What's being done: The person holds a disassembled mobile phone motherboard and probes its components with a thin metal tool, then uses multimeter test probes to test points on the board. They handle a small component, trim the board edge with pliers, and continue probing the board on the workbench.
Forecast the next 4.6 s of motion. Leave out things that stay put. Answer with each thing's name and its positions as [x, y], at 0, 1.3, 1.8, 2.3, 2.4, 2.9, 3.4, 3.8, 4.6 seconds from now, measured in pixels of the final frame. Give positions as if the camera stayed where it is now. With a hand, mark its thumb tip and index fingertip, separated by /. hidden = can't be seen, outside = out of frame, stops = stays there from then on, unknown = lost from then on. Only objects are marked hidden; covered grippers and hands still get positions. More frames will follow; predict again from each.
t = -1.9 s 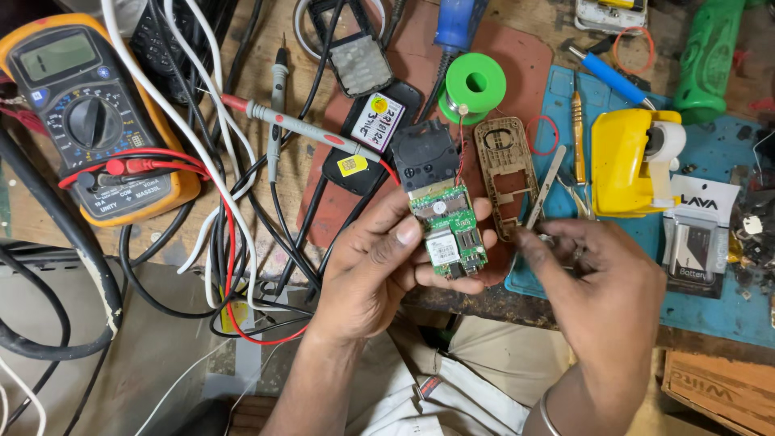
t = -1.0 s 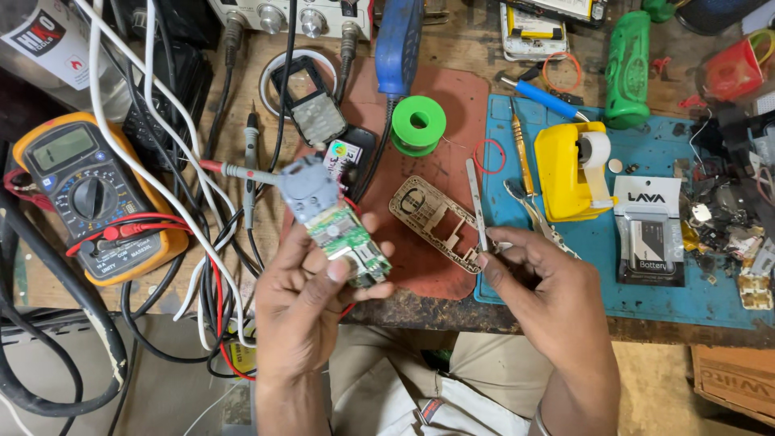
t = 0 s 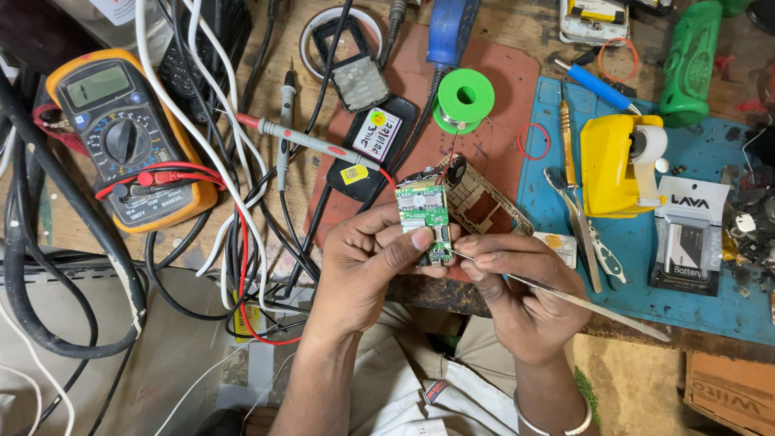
green phone motherboard: [425, 219] [440, 231] [446, 224] [397, 228] [366, 222] [368, 239] [390, 238] [429, 236] [452, 228]
thin flat metal tool: [559, 294] [568, 293] [572, 300] [632, 302] [631, 297] [518, 296] [573, 355] [548, 338] [559, 333]
left hand: [419, 235]/[432, 208] [432, 246]/[449, 226] [438, 243]/[455, 220] [384, 234]/[407, 203] [352, 231]/[371, 195] [351, 255]/[373, 222] [372, 252]/[400, 219] [416, 259]/[435, 229] [442, 245]/[456, 229]
right hand: [474, 264]/[488, 256] [496, 274]/[514, 264] [495, 262]/[508, 257] [554, 260]/[574, 254] [554, 262]/[568, 248] [458, 310]/[452, 284] [509, 324]/[501, 290] [518, 309]/[519, 281] [501, 299]/[512, 285]

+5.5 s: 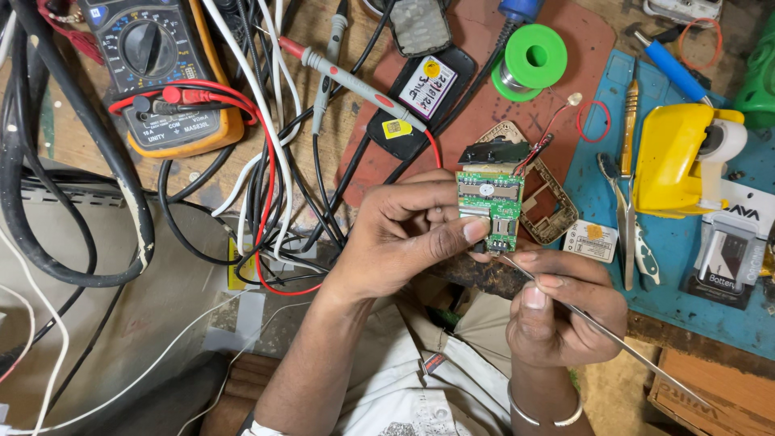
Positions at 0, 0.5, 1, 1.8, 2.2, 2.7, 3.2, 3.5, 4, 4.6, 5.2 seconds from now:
green phone motherboard: [490, 207] [493, 215] [500, 214] [500, 214] [506, 210] [509, 208] [508, 207] [505, 203] [501, 203] [502, 205] [508, 206]
thin flat metal tool: [604, 331] [612, 327] [629, 303] [643, 302] [642, 296] [624, 297] [641, 292] [634, 294] [615, 310] [624, 310] [629, 294]
left hand: [478, 233]/[486, 208] [476, 244]/[491, 213] [480, 242]/[497, 207] [484, 237]/[500, 210] [489, 233]/[505, 209] [492, 232]/[506, 206] [490, 231]/[501, 209] [490, 225]/[503, 202] [486, 220]/[504, 203] [489, 225]/[506, 201] [481, 231]/[500, 193]
right hand: [538, 290]/[554, 282] [544, 289]/[584, 284] [549, 282]/[606, 261] [560, 269]/[601, 267] [556, 268]/[586, 264] [541, 263]/[568, 262] [555, 265]/[578, 268] [544, 265]/[573, 267] [537, 270]/[564, 274] [539, 269]/[571, 273] [544, 265]/[575, 264]

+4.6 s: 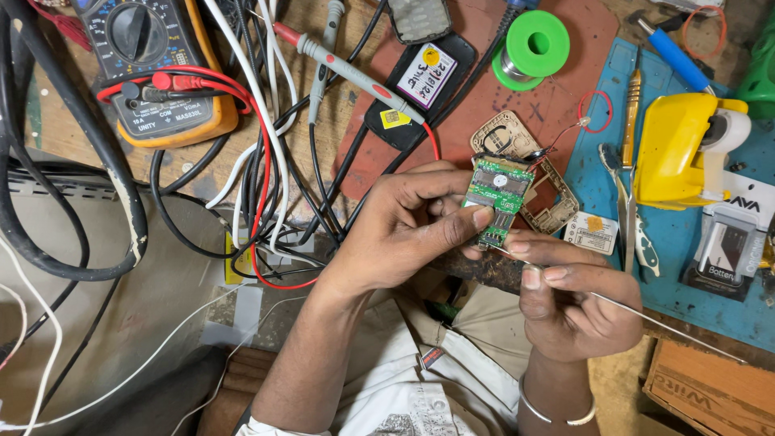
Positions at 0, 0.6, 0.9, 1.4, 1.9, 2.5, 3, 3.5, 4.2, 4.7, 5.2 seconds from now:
green phone motherboard: [495, 200] [501, 200] [499, 197] [481, 202] [466, 213] [472, 225] [473, 219] [516, 169] [517, 187] [518, 159] [530, 158]
thin flat metal tool: [618, 304] [623, 288] [614, 294] [608, 295] [628, 325] [617, 332] [627, 335] [620, 325] outside [663, 309] [651, 298]
left hand: [483, 220]/[500, 196] [475, 226]/[495, 188] [481, 217]/[498, 183] [472, 222]/[479, 204] [457, 235]/[467, 205] [466, 243]/[479, 214] [463, 241]/[473, 210] [507, 185]/[520, 161] [512, 205]/[524, 178] [511, 185]/[518, 149] [518, 186]/[527, 153]
right hand: [534, 264]/[564, 268] [539, 260]/[569, 259] [528, 260]/[553, 262] [517, 266]/[543, 265] [555, 298]/[591, 299] [555, 308]/[587, 307] [555, 306]/[586, 308] [548, 291]/[564, 284] outside [620, 271]/[601, 238] [609, 262]/[608, 239]

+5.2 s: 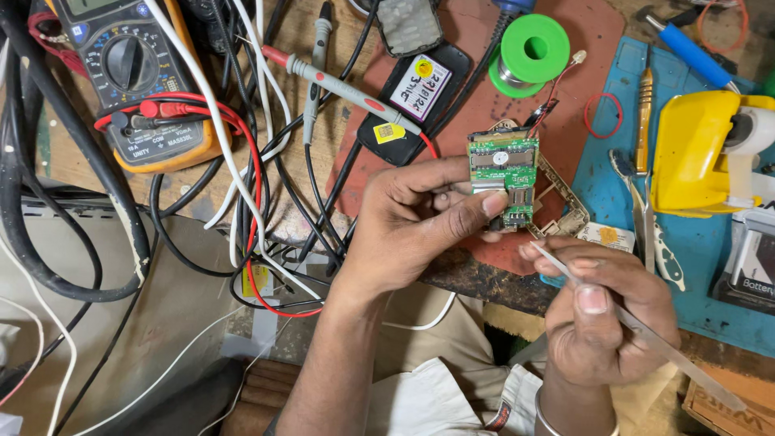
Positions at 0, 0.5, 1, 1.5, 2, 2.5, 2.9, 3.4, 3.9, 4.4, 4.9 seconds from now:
thin flat metal tool: [637, 327] [611, 305] [645, 295] [640, 289] [654, 288] [647, 291] [666, 294] [661, 301] [646, 302] [662, 305] [654, 303]
left hand: [491, 208]/[502, 173] [488, 210]/[503, 169] [488, 211]/[498, 172] [484, 212]/[498, 170] [488, 209]/[498, 171] [488, 215]/[501, 179] [487, 212]/[502, 173] [483, 211]/[499, 172] [487, 215]/[501, 190] [480, 215]/[498, 174] [480, 213]/[497, 178]
right hand: [591, 288]/[590, 262] [579, 281]/[585, 275] [577, 254]/[631, 269] [555, 242]/[619, 264] [557, 236]/[634, 264] [540, 243]/[613, 262] [550, 242]/[634, 262] [547, 242]/[624, 267] [536, 245]/[615, 271] [564, 246]/[643, 279] [549, 252]/[629, 276]

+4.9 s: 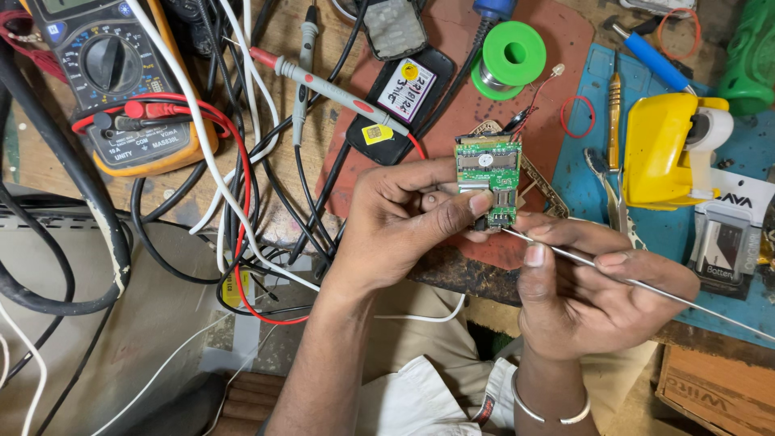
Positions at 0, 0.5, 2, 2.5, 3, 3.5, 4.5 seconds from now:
thin flat metal tool: [637, 283] [641, 285] [635, 293] [637, 291] [633, 296] [640, 301] [632, 310]
right hand: [540, 242]/[613, 260] [555, 241]/[623, 260] [540, 246]/[611, 265] [550, 245]/[619, 270] [540, 251]/[610, 268] [546, 250]/[617, 271] [548, 256]/[616, 279]

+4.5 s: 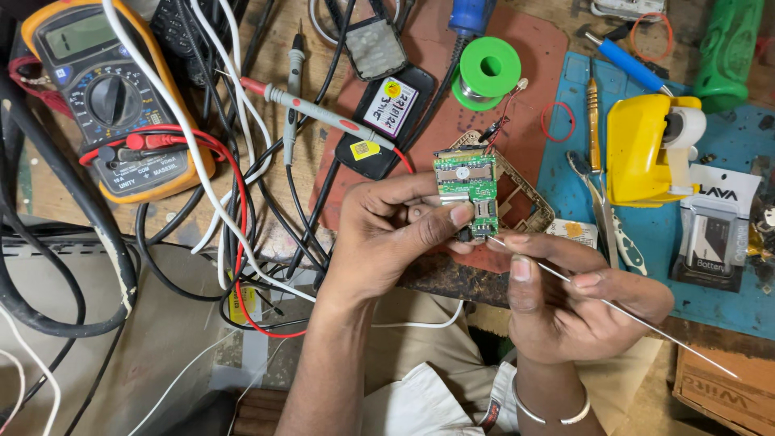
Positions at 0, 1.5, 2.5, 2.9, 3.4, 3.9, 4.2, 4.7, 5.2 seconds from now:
thin flat metal tool: [610, 304] [608, 300] [600, 305] [599, 302] [603, 288] [596, 296] [593, 301] [597, 291] [579, 305]
right hand: [529, 256]/[595, 275] [516, 251]/[585, 264] [516, 252]/[583, 270] [510, 246]/[575, 265] [512, 255]/[570, 254] [507, 254]/[559, 255] [506, 254]/[564, 261] [508, 256]/[556, 255] [506, 252]/[558, 262]

